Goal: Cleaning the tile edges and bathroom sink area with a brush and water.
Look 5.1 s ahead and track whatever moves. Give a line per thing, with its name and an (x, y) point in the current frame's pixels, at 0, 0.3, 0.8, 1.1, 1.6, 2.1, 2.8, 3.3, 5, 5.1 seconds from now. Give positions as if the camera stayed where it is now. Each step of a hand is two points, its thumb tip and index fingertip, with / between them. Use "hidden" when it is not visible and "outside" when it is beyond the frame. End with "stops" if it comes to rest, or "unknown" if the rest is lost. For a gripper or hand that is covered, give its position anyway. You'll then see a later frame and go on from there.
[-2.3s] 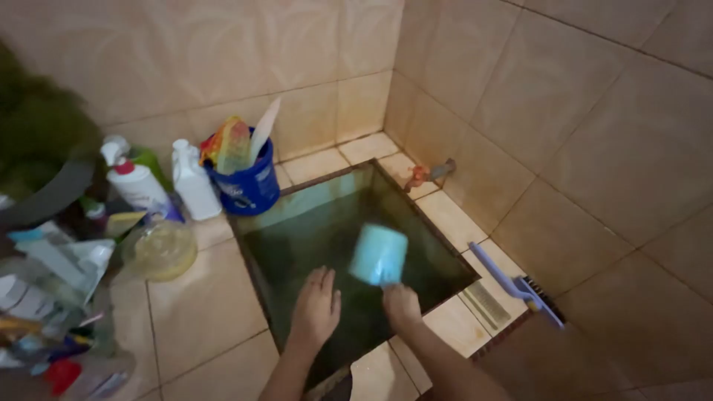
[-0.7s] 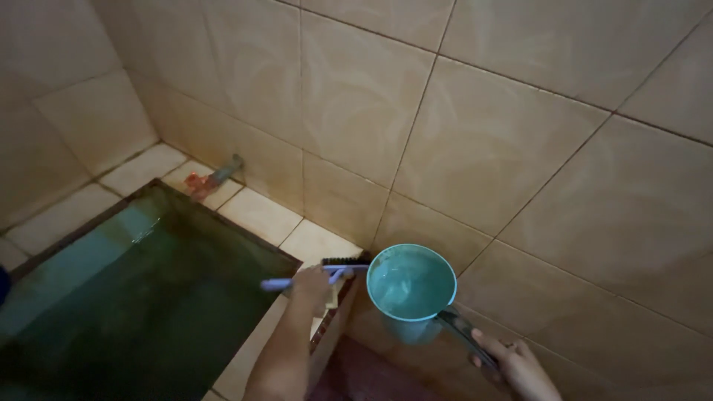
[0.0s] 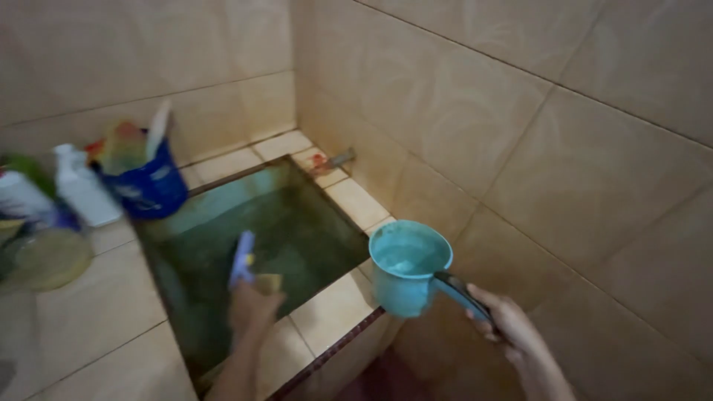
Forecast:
turquoise water dipper: (409, 265) (331, 241) (246, 255) (240, 234) (264, 153) (294, 168) (278, 270) (332, 235) (191, 294) (158, 284)
purple long-handled brush: (242, 267) (149, 309) (99, 333) (99, 338) (99, 338) (99, 338) (99, 338) (99, 338) (99, 338) (98, 332)
small yellowish rectangular scrub brush: (267, 285) (184, 320) (134, 335) (127, 349) stops
left hand: (281, 294)/(246, 277) (199, 326)/(154, 324) (149, 342)/(121, 338) (175, 277)/(146, 260) (241, 213)/(224, 199) (247, 234)/(234, 224) (245, 279)/(233, 267) (305, 316)/(303, 294) (146, 347)/(139, 342) (110, 380)/(103, 379)
right hand: (472, 286)/(470, 309) (383, 257)/(375, 272) (292, 263)/(290, 277) (283, 229)/(279, 242) (290, 158)/(282, 162) (315, 183)/(303, 184) (277, 281)/(283, 286) (373, 247)/(368, 259) (258, 296)/(257, 317) (214, 287)/(213, 308)

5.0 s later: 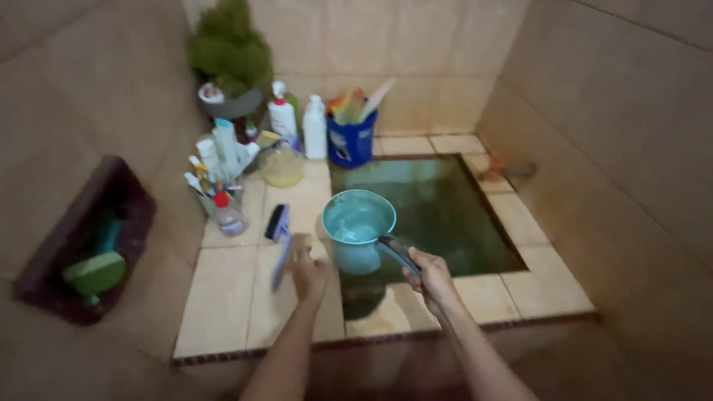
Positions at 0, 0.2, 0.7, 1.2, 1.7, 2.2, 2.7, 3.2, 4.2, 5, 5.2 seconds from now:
turquoise water dipper: (359, 228) (337, 213) (315, 199) stops
purple long-handled brush: (281, 238) (282, 232) (270, 268) (449, 262) (537, 228) (530, 204) (534, 207) (484, 151) (460, 153) (421, 156) (449, 152)
left hand: (317, 253)/(312, 248) (286, 265)/(282, 263) (310, 293)/(304, 294) unknown
right hand: (415, 248)/(408, 263) (382, 228)/(376, 243) (375, 224)/(374, 230) (445, 283)/(450, 280) (545, 227)/(549, 220) (535, 203)/(532, 203) (540, 205)/(541, 211) (492, 153)/(493, 152) (429, 157)/(436, 162) (414, 149)/(418, 153) (405, 157)/(408, 161)

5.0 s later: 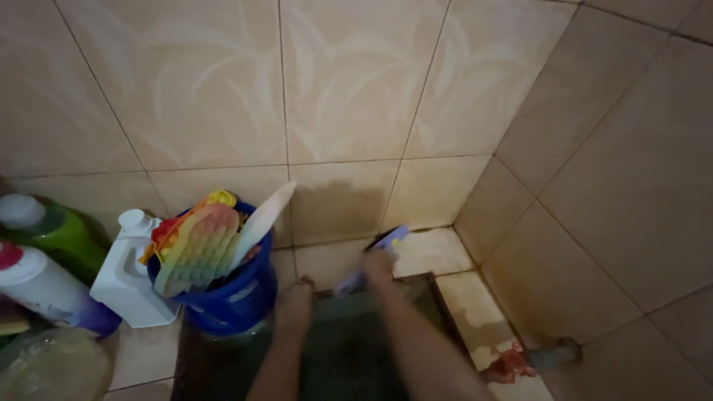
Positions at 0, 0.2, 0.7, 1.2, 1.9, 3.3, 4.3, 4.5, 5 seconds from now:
purple long-handled brush: (379, 252) (421, 240) (435, 249) (467, 255) (477, 261) (402, 259) (335, 274) (423, 253) (435, 259)
left hand: (307, 293)/(306, 288) (309, 292)/(306, 287) (307, 289)/(309, 285) (310, 293)/(314, 279) (355, 306)/(352, 276) (317, 312)/(308, 280) (321, 323)/(308, 278) (322, 315)/(310, 278) (384, 287)/(381, 276)
right hand: (364, 258)/(371, 260) (351, 265)/(356, 266) (433, 255)/(438, 250) (449, 262)/(459, 259) (431, 277)/(444, 276) (411, 258)/(421, 256) (350, 279)/(353, 274) (421, 267)/(423, 265) (436, 269)/(443, 273)

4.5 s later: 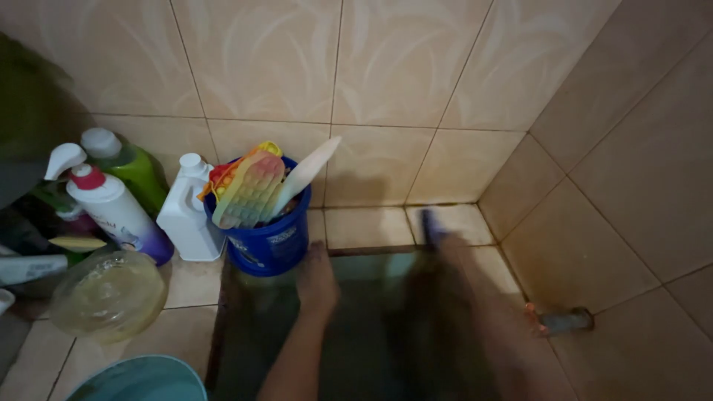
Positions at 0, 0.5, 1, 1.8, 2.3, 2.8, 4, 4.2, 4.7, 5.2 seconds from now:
purple long-handled brush: (431, 232) (441, 235) (459, 248) (463, 244) (479, 256) (444, 263) (477, 272) (487, 332) (481, 330) (517, 356)
left hand: (327, 277)/(320, 242) (389, 258)/(387, 247) (444, 270)/(426, 272) (435, 250)/(437, 237) (446, 268)/(451, 257) (409, 271)/(419, 255) (447, 282)/(449, 273) (456, 340)/(461, 323) (454, 337)/(455, 322) (487, 393)/(490, 359)
right hand: (428, 244)/(430, 243) (441, 245)/(448, 250) (453, 285)/(457, 270) outside outside outside outside outside (708, 398)/(709, 365) outside

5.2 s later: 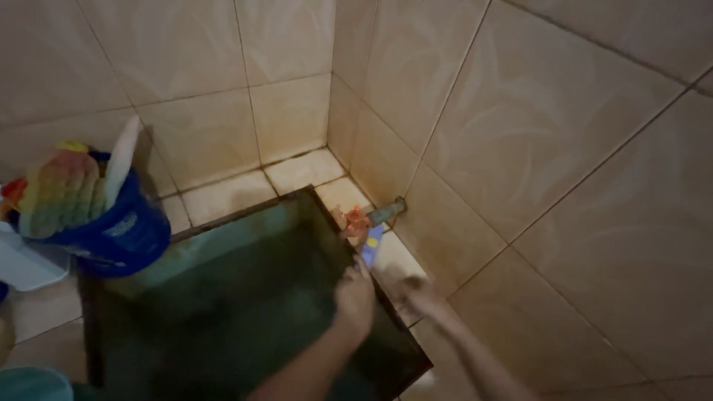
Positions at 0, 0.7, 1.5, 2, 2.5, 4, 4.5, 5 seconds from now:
purple long-handled brush: (370, 250) (381, 246) (392, 265) (400, 265) (420, 286) (466, 325) (441, 330) (414, 328)
left hand: (358, 284)/(353, 260) (341, 277)/(337, 266) (329, 284)/(325, 272) (329, 298)/(327, 285) (331, 310)/(330, 293) (346, 339)/(345, 323) (342, 341)/(339, 325) (341, 336)/(339, 322)
right hand: (398, 277)/(400, 278) (401, 256)/(406, 258) (397, 280)/(400, 263) (408, 281)/(408, 273) (420, 303)/(423, 289) (463, 340)/(468, 323) (448, 352)/(451, 324) (424, 347)/(432, 329)

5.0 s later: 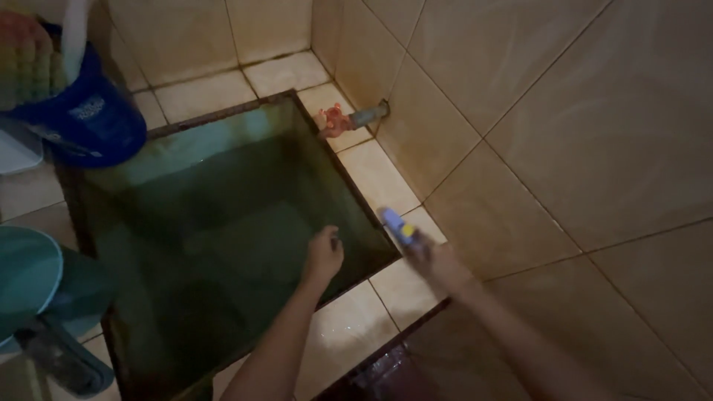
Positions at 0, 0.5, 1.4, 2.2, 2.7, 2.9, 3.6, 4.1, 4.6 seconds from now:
purple long-handled brush: (407, 234) (411, 224) (470, 272) (415, 258) (345, 292) (346, 288) (364, 275) (341, 298) (304, 327)
left hand: (337, 240)/(335, 228) (339, 244)/(337, 232) (374, 277)/(362, 263) (340, 276)/(336, 266) (262, 297)/(265, 286) (235, 317)/(237, 307) (206, 332)/(209, 319) (193, 334)/(198, 320) (193, 359)/(200, 344)
right hand: (415, 250)/(424, 235) (428, 240)/(432, 238) (474, 289)/(476, 269) (426, 271)/(426, 253) (357, 299)/(353, 279) (341, 302)/(338, 284) (360, 287)/(351, 269) (331, 313)/(328, 296) (307, 343)/(317, 330)

